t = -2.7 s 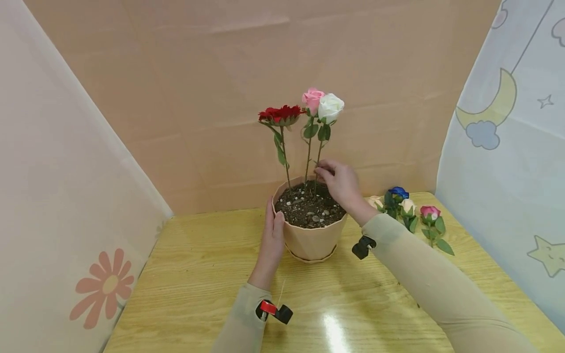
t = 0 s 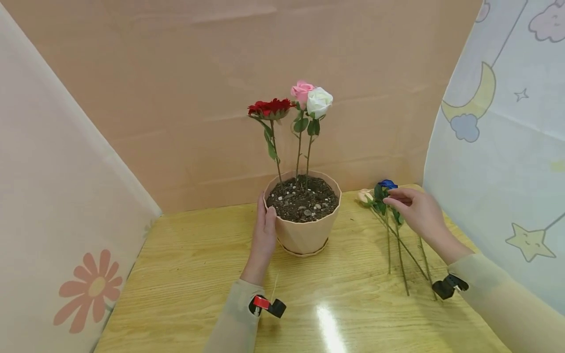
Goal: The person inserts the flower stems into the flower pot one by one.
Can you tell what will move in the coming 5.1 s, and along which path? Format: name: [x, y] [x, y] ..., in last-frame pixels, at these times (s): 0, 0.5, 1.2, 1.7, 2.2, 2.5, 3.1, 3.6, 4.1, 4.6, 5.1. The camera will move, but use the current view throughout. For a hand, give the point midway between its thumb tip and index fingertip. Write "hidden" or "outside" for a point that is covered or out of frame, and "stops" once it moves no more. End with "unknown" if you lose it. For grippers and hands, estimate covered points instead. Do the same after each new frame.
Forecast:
open peach rose: [391, 229] [391, 229] [391, 229] [391, 230] [392, 230] [393, 230] [393, 222] [387, 206] [381, 183] [378, 164] [379, 141]
right hand: [393, 197] [402, 214] [400, 229] [399, 235] [400, 236] [402, 237] [402, 229] [396, 213] [390, 196] [382, 183] [375, 163]

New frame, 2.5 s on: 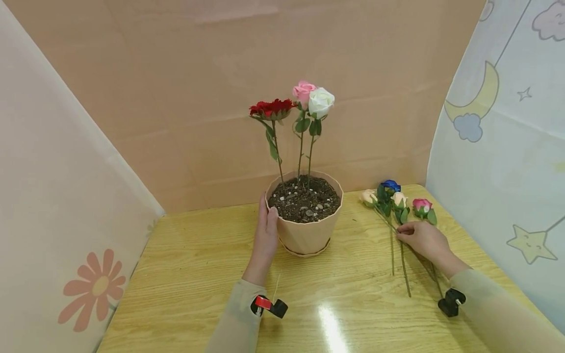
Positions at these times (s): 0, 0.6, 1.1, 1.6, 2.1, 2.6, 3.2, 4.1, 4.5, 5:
open peach rose: [395, 230] [395, 223] [389, 206] [382, 183] [380, 164] [380, 141] [360, 126] [332, 140] [331, 140] [327, 143]
right hand: [404, 238] [404, 230] [398, 214] [392, 197] [384, 184] [377, 164] [353, 149] [331, 161] [330, 163] [328, 165]

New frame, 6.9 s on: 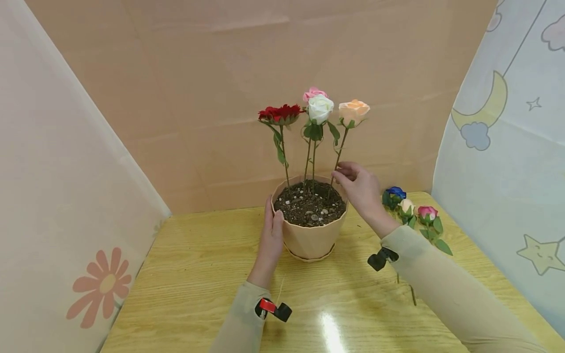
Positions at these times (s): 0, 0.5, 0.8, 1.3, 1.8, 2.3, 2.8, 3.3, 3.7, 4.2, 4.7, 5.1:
right hand: [340, 168] [337, 173] [336, 175] [333, 175] [332, 176] [336, 173] [359, 171] [396, 181] [421, 199] [441, 224] [445, 240] [443, 248]

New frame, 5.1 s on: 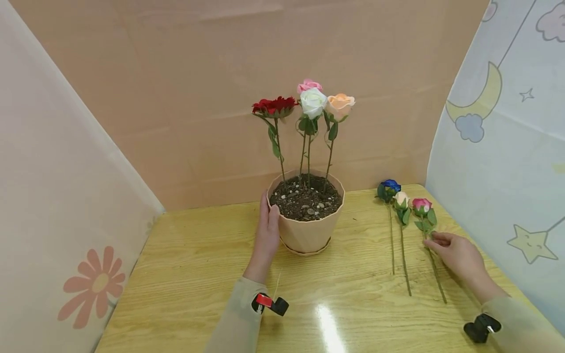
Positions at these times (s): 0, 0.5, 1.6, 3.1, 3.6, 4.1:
magenta rose: [427, 244] [430, 245] [440, 233] [381, 171] [362, 142] [325, 131]
right hand: [438, 240] [436, 243] [442, 232] [380, 184] [357, 164] [326, 153]

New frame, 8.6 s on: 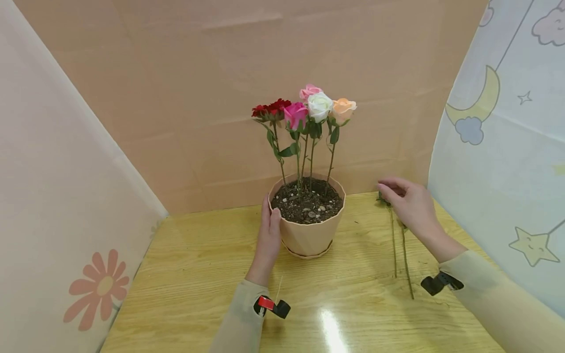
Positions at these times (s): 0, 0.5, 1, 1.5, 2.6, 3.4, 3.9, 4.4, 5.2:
cream rosebud: [404, 242] [404, 242] [404, 242] [404, 242] [404, 242] [404, 242] [405, 240] [407, 240] [409, 225]
right hand: [385, 185] [407, 197] [416, 210] [418, 226] [417, 239] [415, 239] [413, 240] [415, 241] [413, 228]

